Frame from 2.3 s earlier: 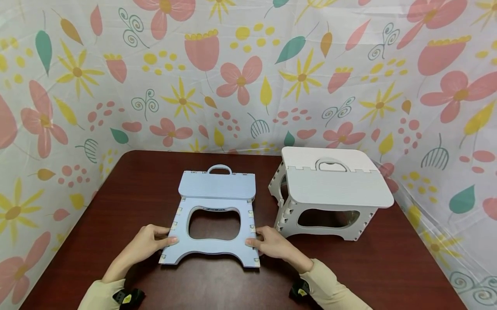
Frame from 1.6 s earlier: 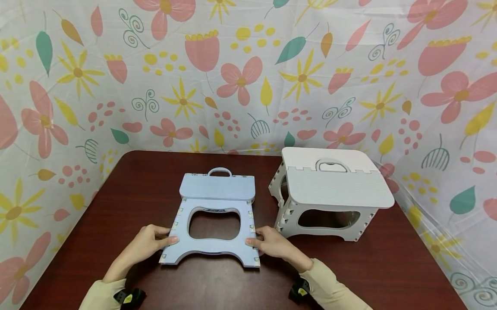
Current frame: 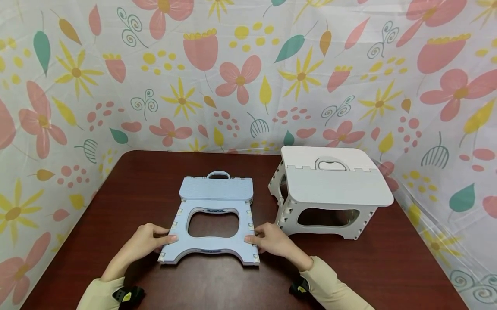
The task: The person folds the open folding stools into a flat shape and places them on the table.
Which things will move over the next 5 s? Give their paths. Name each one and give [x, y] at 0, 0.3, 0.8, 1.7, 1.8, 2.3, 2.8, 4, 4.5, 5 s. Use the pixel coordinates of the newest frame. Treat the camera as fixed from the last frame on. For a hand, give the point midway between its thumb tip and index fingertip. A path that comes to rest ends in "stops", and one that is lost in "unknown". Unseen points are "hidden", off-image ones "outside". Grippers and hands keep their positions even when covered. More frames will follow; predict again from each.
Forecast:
left hand: [184, 235] [184, 235] [185, 236] [185, 236] [185, 236] [185, 236] [183, 233] [231, 239] [254, 244] [264, 236]
right hand: [255, 240] [256, 240] [258, 242] [258, 242] [258, 242] [257, 242] [259, 238] [272, 246] [287, 256] [302, 250]

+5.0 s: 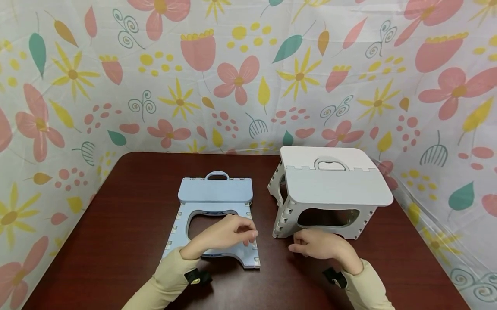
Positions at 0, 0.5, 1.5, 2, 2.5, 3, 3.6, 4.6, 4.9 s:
left hand: [264, 237] [265, 231] [286, 216] [292, 220] [295, 219] [298, 219] [298, 220] [297, 224] [297, 225]
right hand: [303, 251] [327, 250] [361, 230] [365, 228] [358, 225] [356, 222] [354, 220] [353, 223] [352, 224]

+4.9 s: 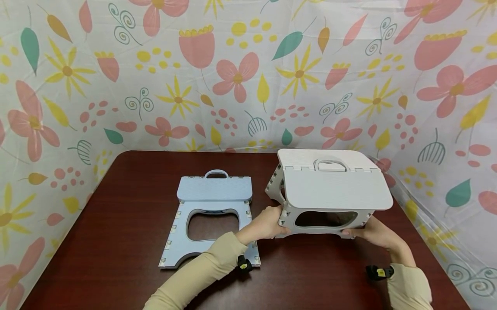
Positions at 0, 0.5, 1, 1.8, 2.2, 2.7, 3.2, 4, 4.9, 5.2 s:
light grey folding stool: [326, 192] [326, 193] [327, 195] [327, 196] [328, 197] [329, 198] [330, 199] [332, 201] stops
left hand: [297, 224] [298, 225] [297, 228] [297, 230] [298, 230] stops

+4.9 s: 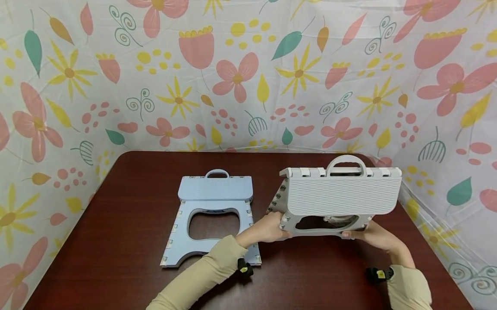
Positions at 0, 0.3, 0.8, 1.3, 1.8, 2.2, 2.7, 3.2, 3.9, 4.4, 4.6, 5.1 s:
left hand: [300, 233] [301, 231] [301, 231] [302, 230] [302, 231] [302, 230] [299, 232] [298, 232] [291, 240] [283, 236] [284, 230] [291, 223]

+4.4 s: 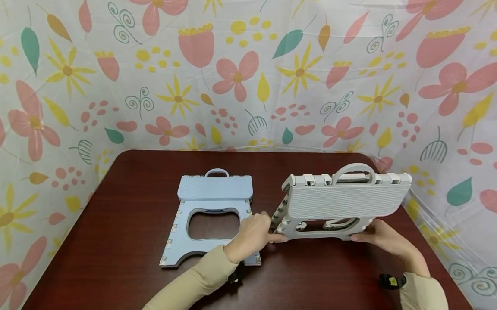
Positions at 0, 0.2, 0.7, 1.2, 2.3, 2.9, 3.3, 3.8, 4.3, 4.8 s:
light grey folding stool: [339, 206] [339, 206] [339, 206] [339, 205] [339, 206] [339, 206] [339, 205] [337, 204] [334, 199] [327, 196]
left hand: [284, 236] [284, 230] [292, 223] [291, 225] [292, 233] [293, 233] [292, 232] stops

